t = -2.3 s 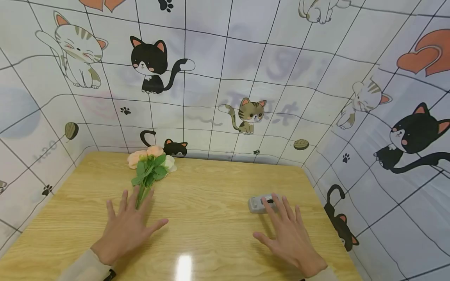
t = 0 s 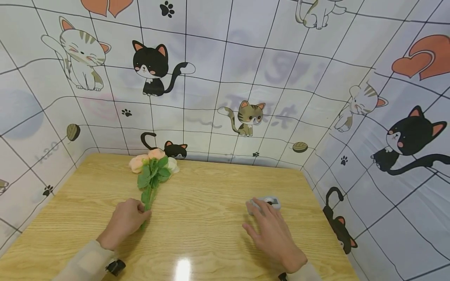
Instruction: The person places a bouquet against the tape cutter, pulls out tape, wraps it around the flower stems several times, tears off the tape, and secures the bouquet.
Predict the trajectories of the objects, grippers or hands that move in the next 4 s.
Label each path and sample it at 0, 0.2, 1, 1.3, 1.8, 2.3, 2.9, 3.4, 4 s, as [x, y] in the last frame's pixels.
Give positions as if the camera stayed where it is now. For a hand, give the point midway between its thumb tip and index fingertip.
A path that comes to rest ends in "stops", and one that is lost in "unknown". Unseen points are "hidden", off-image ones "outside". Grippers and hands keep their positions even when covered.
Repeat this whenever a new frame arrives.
bouquet of peach and white roses: [153, 174] [153, 174] [164, 172] [168, 172] [180, 172] [191, 174] [204, 174] [214, 175] [221, 175]
left hand: [149, 216] [153, 215] [164, 214] [168, 214] [179, 215] [189, 216] [202, 216] [214, 216] [220, 215]
right hand: [248, 214] [247, 214] [246, 213] [249, 213] [256, 212] [263, 211] [267, 209] [270, 206] [265, 205]

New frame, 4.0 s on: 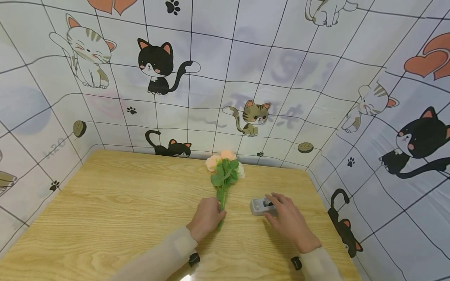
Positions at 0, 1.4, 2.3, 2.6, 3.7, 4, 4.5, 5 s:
left hand: [224, 215] [231, 218] [262, 201] [264, 202] [261, 203] [262, 200] [256, 200] [247, 202]

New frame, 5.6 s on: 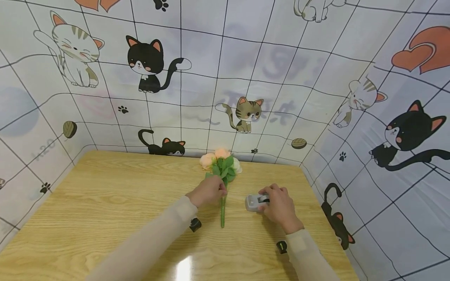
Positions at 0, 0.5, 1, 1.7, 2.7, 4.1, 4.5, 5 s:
left hand: [228, 194] [222, 197] [221, 201] [216, 198] [225, 205] [229, 202] stops
right hand: [262, 201] [262, 201] [262, 200] [262, 201] [262, 201] [234, 210] [226, 211] [228, 213]

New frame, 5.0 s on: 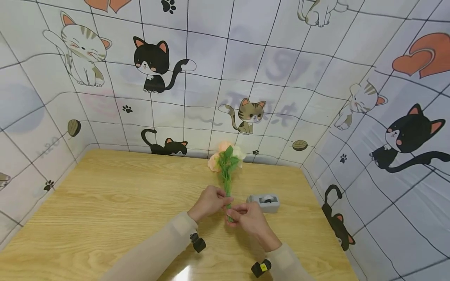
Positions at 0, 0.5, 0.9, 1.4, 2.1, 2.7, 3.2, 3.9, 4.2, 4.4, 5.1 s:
bouquet of peach and white roses: [226, 169] [228, 169] [228, 168] [230, 169] [230, 169] [228, 168] [230, 168] [231, 170] [233, 169] stops
left hand: [234, 201] [234, 199] [236, 199] [236, 199] [236, 196] [236, 196] [241, 197] stops
right hand: [230, 212] [231, 214] [232, 215] [235, 215] [233, 212] [233, 213] [237, 214] [238, 211] [239, 212] [240, 213] [242, 214]

